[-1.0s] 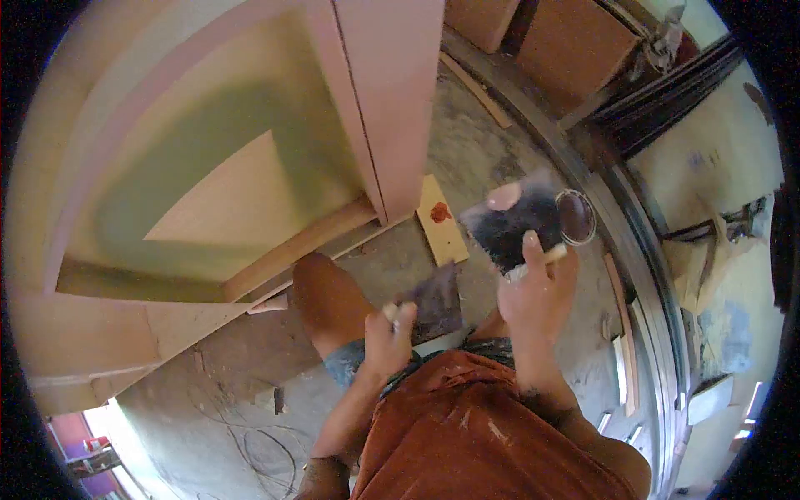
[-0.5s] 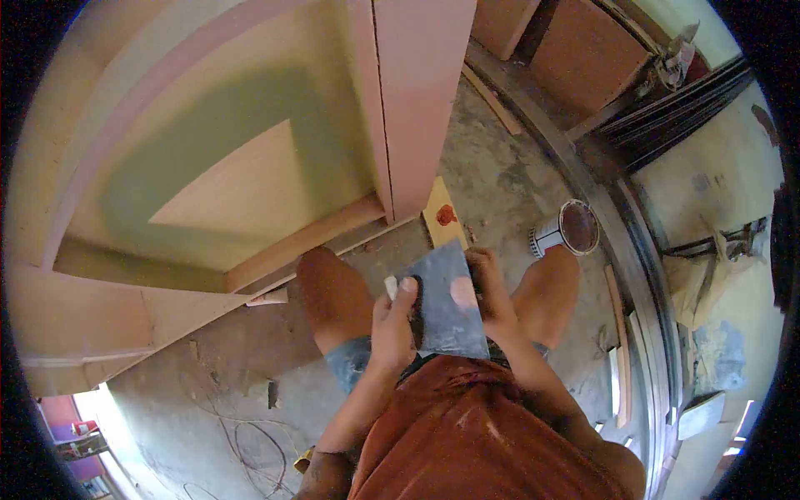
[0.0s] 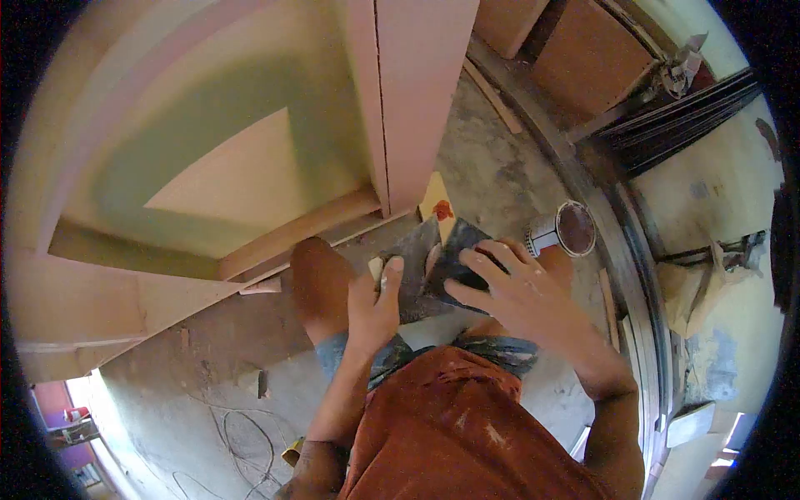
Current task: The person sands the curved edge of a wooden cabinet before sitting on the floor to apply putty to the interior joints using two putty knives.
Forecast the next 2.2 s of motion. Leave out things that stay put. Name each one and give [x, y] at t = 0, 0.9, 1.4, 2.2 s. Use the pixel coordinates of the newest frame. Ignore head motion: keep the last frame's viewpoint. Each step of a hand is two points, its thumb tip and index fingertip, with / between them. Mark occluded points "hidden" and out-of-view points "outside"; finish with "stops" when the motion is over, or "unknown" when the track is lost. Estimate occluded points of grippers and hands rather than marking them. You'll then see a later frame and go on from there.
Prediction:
wide metal putty knife: [412, 272] [431, 298] [408, 256] [433, 277]
dark metal putty knife with pale handle: [462, 265] [466, 251] [519, 286] [486, 324]
left hand: [389, 260]/[395, 277] [397, 265]/[412, 267] [373, 254]/[387, 269] [407, 259]/[432, 262]
right hand: [487, 302]/[464, 288] [471, 280]/[480, 246] [537, 281]/[526, 277] [485, 318]/[504, 284]

